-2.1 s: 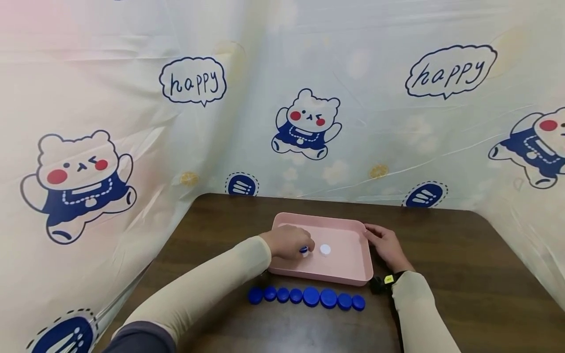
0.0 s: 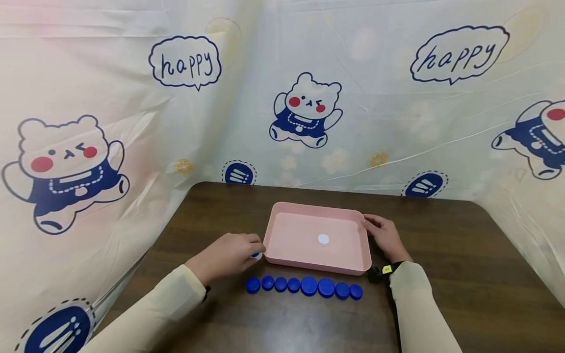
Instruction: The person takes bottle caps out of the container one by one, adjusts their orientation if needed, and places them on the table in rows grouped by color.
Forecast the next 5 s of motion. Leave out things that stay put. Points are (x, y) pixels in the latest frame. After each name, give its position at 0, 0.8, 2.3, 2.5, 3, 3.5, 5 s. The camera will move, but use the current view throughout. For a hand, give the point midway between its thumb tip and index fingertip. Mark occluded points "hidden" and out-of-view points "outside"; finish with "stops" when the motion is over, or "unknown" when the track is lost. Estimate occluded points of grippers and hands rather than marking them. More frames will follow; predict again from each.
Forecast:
white bottle cap with blue label: (257, 255) (246, 282) (251, 297) (251, 296) (253, 292) (253, 293) (251, 298)
left hand: (252, 259) (239, 286) (243, 302) (244, 301) (246, 296) (246, 298) (245, 303)

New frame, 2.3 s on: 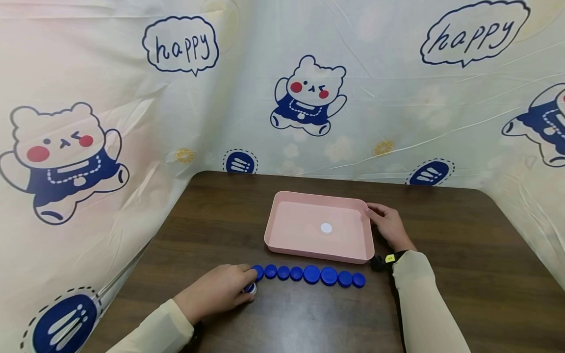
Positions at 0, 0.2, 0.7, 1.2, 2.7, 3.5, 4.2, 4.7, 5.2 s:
left hand: (243, 293) (244, 292) (247, 287) (246, 289) (245, 294) (251, 271) (269, 252) (296, 244) (316, 235)

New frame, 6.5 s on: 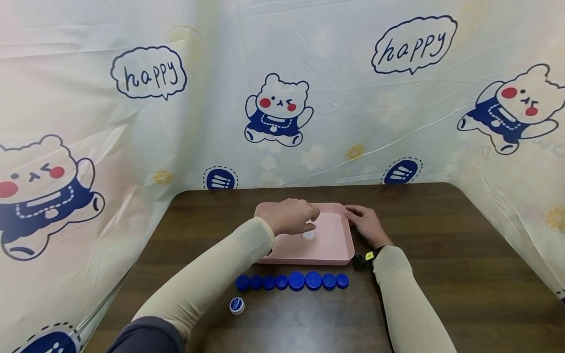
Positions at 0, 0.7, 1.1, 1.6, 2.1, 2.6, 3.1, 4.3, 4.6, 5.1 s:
plain white bottle cap: (308, 234) (308, 234) (310, 232) (310, 235) (310, 235) (308, 233) (307, 230) (297, 233) (290, 237) (276, 246)
left hand: (307, 229) (306, 232) (306, 236) (307, 240) (304, 239) (303, 237) (301, 235) (291, 237) (286, 241) (270, 249)

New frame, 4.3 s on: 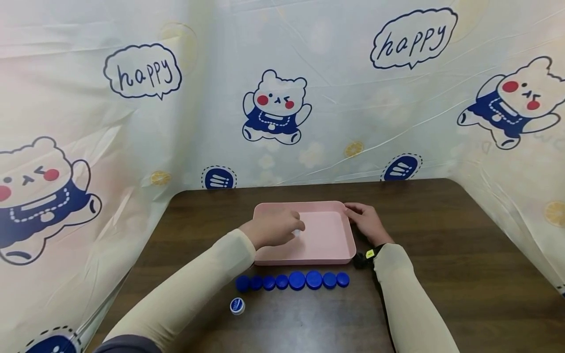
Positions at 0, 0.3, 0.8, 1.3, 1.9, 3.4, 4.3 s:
plain white bottle cap: (297, 232) (290, 236) (275, 246) (269, 255) (260, 266) (254, 293) (253, 304)
left hand: (290, 237) (285, 240) (269, 249) (264, 257) (254, 267) (246, 296) (248, 307)

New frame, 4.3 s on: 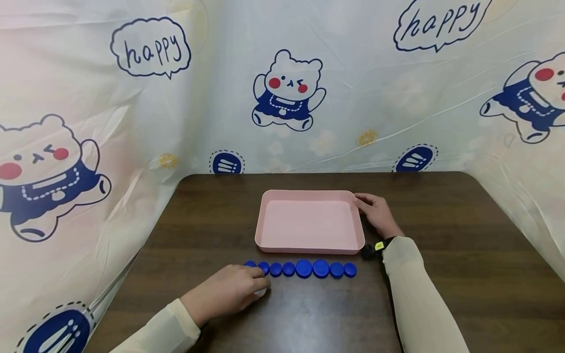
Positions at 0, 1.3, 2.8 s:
left hand: (255, 294) (253, 293) (225, 231)
right hand: (346, 197) (346, 197) (356, 190)

